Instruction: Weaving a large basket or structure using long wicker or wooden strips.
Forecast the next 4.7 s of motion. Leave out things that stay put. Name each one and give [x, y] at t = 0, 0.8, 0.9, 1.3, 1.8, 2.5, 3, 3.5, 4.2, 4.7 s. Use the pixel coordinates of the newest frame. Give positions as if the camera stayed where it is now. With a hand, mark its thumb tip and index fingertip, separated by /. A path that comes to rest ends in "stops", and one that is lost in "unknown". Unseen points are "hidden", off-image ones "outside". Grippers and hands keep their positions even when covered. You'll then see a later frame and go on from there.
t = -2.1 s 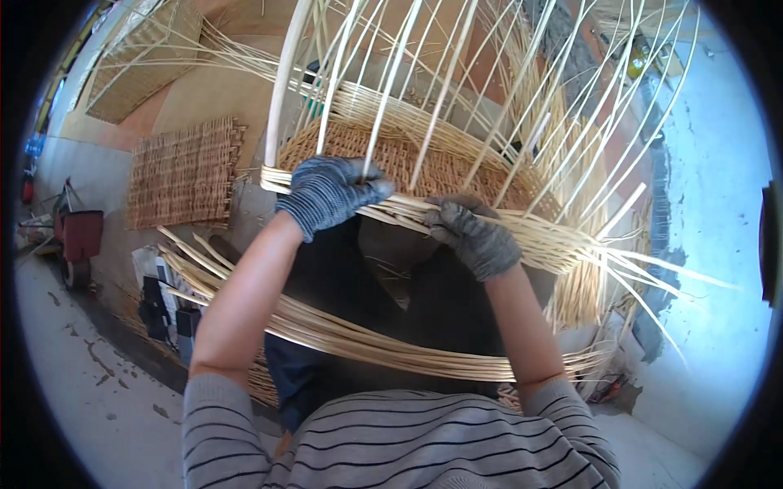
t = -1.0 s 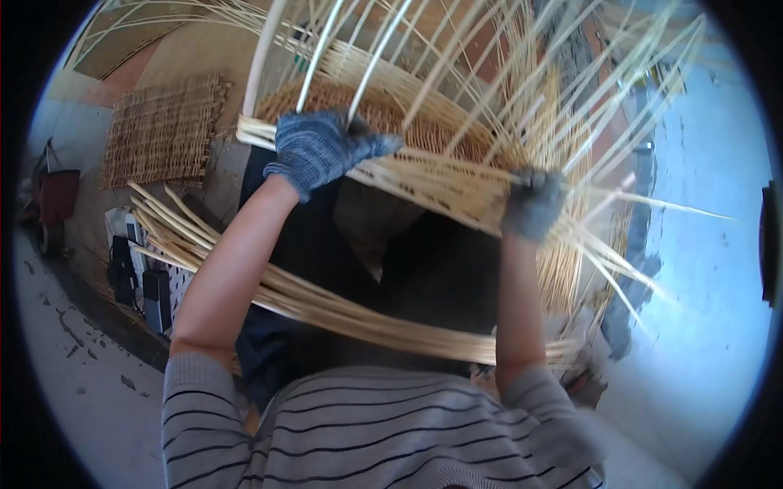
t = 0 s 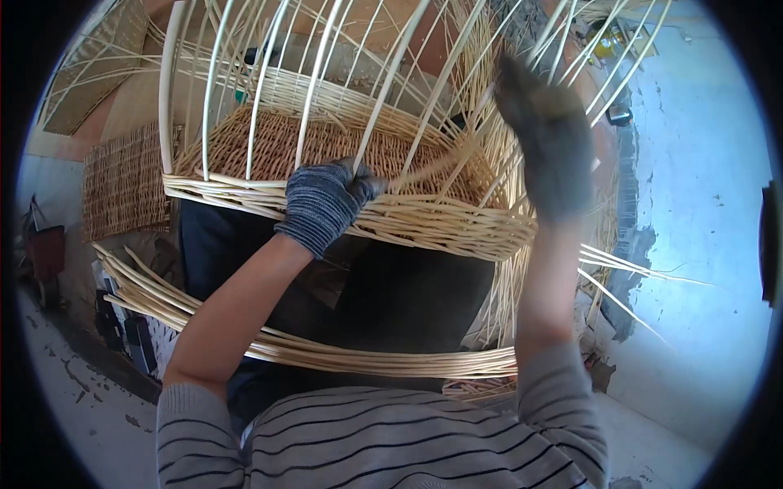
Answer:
large unfinished wicker basket: [355, 165] [391, 191] [384, 188] [388, 198] [376, 165] [371, 193] [420, 189] [420, 178] [444, 211] [466, 227]
long pale wicker strip: [489, 128] [538, 234] [552, 175] [517, 220] [549, 154] [592, 241] [586, 220] [574, 120] [575, 222] [637, 375]
left hand: [380, 179]/[359, 180] [420, 160]/[351, 160] [412, 172]/[345, 135] [404, 226]/[416, 147] [433, 187]/[424, 183] [473, 180]/[424, 153] [499, 218]/[491, 156] [508, 185]/[478, 172] [543, 206]/[512, 195] [574, 254]/[563, 237]
right hand: [511, 104]/[516, 84] [541, 228]/[521, 223] [537, 188]/[518, 185] [500, 206]/[494, 209] [566, 134]/[571, 135] [598, 247]/[595, 235] [566, 203]/[564, 208] [591, 100]/[583, 93] [578, 206]/[564, 200] [610, 268]/[625, 243]

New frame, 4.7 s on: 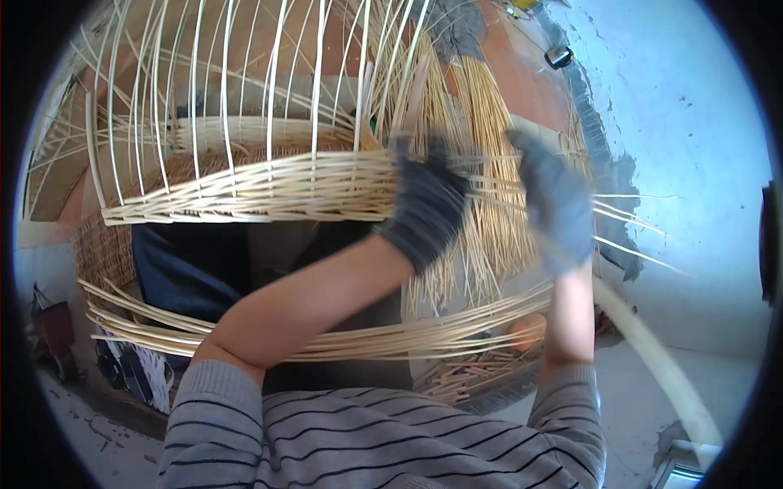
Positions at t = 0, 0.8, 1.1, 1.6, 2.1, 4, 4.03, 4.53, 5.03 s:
large unfinished wicker basket: [257, 169] [248, 172] [289, 157] [256, 168] [99, 246] [154, 178] stops
long pale wicker strip: [599, 291] [274, 153] [326, 52] hidden hidden hidden hidden hidden hidden
long pale wicker strip: hidden hidden hidden hidden [164, 359] [209, 163] [205, 158] [157, 112] [140, 58]
left hand: [467, 172]/[447, 159] [286, 137]/[298, 145] [359, 23]/[341, 27] [243, 250]/[257, 235] [154, 339]/[150, 322] [148, 203]/[148, 199] [149, 203]/[147, 201] [145, 183]/[144, 194] [143, 180]/[145, 196]
right hand: [486, 158]/[485, 119] [395, 140]/[401, 134] [377, 152]/[399, 136] [399, 135]/[409, 133] [169, 371]/[168, 339] [222, 155]/[228, 149] [219, 146]/[220, 140] [152, 84]/[169, 44] [144, 68]/[154, 43]

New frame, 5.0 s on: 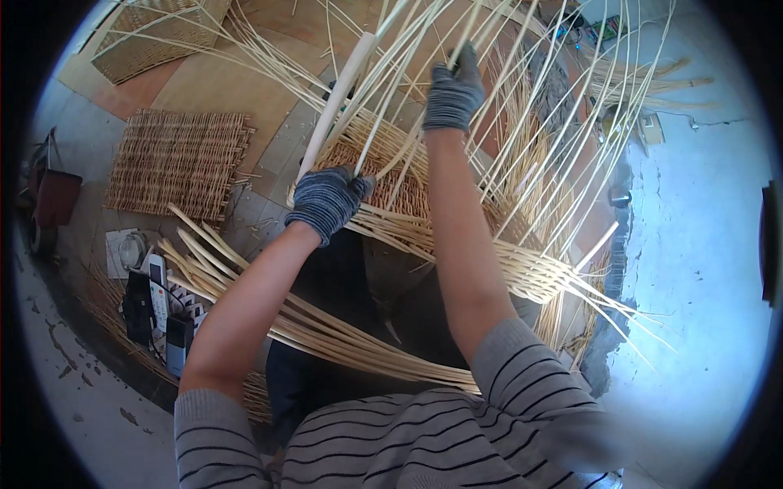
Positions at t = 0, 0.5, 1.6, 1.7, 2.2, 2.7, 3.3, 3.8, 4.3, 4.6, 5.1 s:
large unfinished wicker basket: [416, 202] [436, 205] [427, 207] [425, 208] [427, 207] [435, 220] [443, 214] [434, 217] [435, 220] [447, 226] [426, 214]
long pale wicker strip: [455, 59] [451, 47] [494, 240] [492, 242] [494, 142] [558, 271] [549, 191] [586, 278] [573, 286] [585, 307] [609, 221]
left hand: [371, 177]/[349, 187] [370, 181]/[349, 181] [387, 183]/[346, 145] [417, 193]/[394, 151] [437, 201]/[412, 202] [484, 214]/[445, 172] [498, 236]/[473, 228] [508, 242]/[485, 235] [514, 289]/[536, 236] [548, 270]/[539, 249] [540, 251]/[513, 246]
right hand: [440, 65]/[460, 51] [441, 66]/[466, 49] [504, 223]/[492, 224] [502, 231]/[488, 230] [509, 132]/[518, 115] [542, 254]/[543, 251] [556, 159]/[558, 142] [587, 259]/[602, 251] [563, 271]/[566, 268] [585, 293]/[586, 286] [599, 223]/[615, 213]

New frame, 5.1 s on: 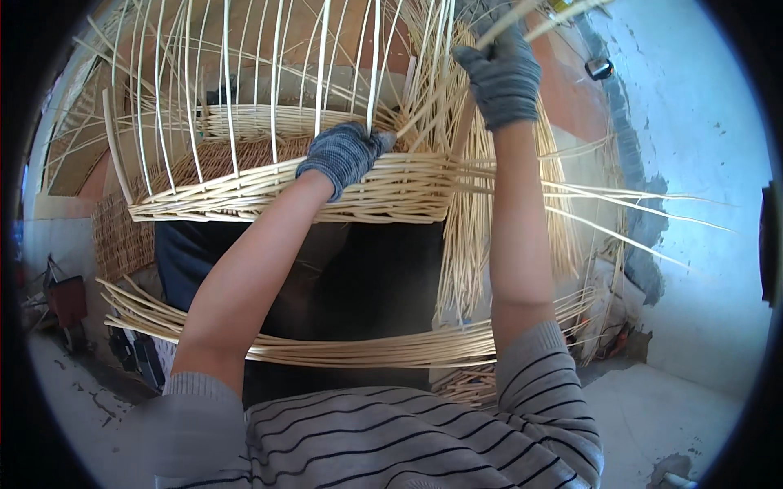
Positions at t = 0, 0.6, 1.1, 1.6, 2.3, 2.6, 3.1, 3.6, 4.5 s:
large unfinished wicker basket: [288, 165] [298, 160] [298, 160] [298, 160] [298, 160] [284, 168] [293, 173] [296, 155] [303, 169]
long pale wicker strip: hidden hidden [303, 343] [272, 376] [239, 316] [250, 166] [270, 160] [314, 135] [213, 34]
bundle of long wicker strips: [336, 353] [336, 353] [307, 330] [296, 336] [314, 353] stops
left hand: [393, 137]/[363, 149] [289, 224]/[278, 169] [218, 341]/[224, 335] [199, 332]/[197, 322] [174, 296]/[175, 282] [140, 194]/[145, 180] [183, 171]/[184, 179] [191, 174]/[201, 179] [195, 169]/[195, 182]
right hand: [472, 54]/[489, 27] [492, 217]/[491, 197] [353, 343]/[350, 330] [350, 380]/[337, 367] [245, 342]/[260, 325] [262, 156]/[276, 155] [267, 158]/[267, 166] [294, 141]/[297, 139] outside

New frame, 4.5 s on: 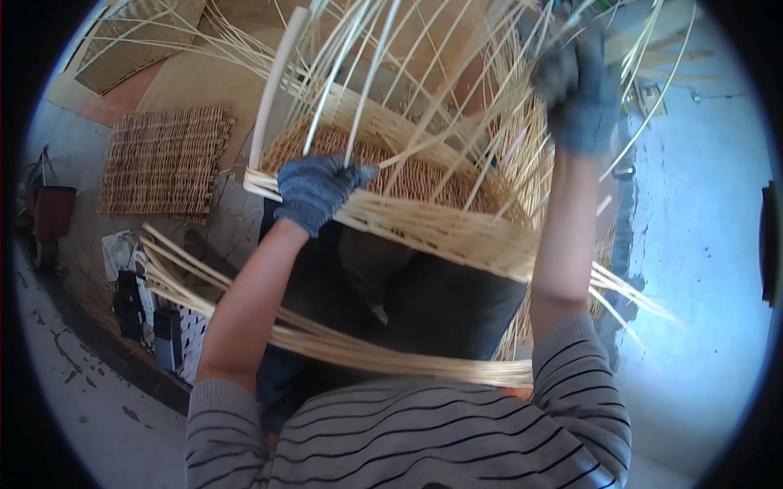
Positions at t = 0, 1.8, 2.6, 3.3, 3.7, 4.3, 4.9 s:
large unfinished wicker basket: [398, 189] [404, 193] [403, 187] [420, 196] [414, 192] [439, 206] [432, 200]
long pale wicker strip: [514, 92] [535, 164] [565, 251] [586, 271] [549, 168] [598, 283] [607, 202]
left hand: [376, 173]/[351, 178] [447, 197]/[420, 201] [463, 203]/[414, 194] [502, 231]/[489, 222] [496, 204]/[469, 204] [532, 224]/[510, 189] [537, 231]/[520, 218]
right hand: [585, 55]/[572, 62] [547, 134]/[550, 130] [572, 245]/[556, 248] [582, 254]/[580, 259] [575, 129]/[582, 118] [593, 267]/[589, 261] [598, 198]/[609, 188]

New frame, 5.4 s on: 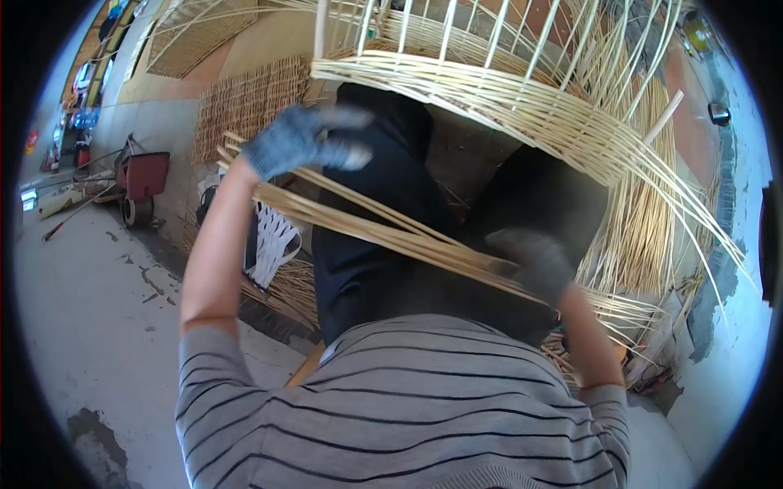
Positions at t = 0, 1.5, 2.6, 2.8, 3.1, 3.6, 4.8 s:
large unfinished wicker basket: [477, 86] [426, 62] [450, 62] [453, 61] [449, 57] [462, 61] [470, 70]
long pale wicker strip: hidden outside [441, 6] [524, 81] [530, 64] [568, 97] [524, 6]
left hand: [364, 147]/[370, 121] [339, 47]/[334, 52] [383, 56]/[371, 67] [389, 68]/[375, 71] [413, 37]/[376, 20] [430, 79]/[413, 34] [455, 61]/[437, 70]
right hand: [513, 242]/[508, 220] outside [435, 13]/outside [493, 71]/[497, 68] [501, 43]/[492, 49] [516, 83]/[511, 87] outside

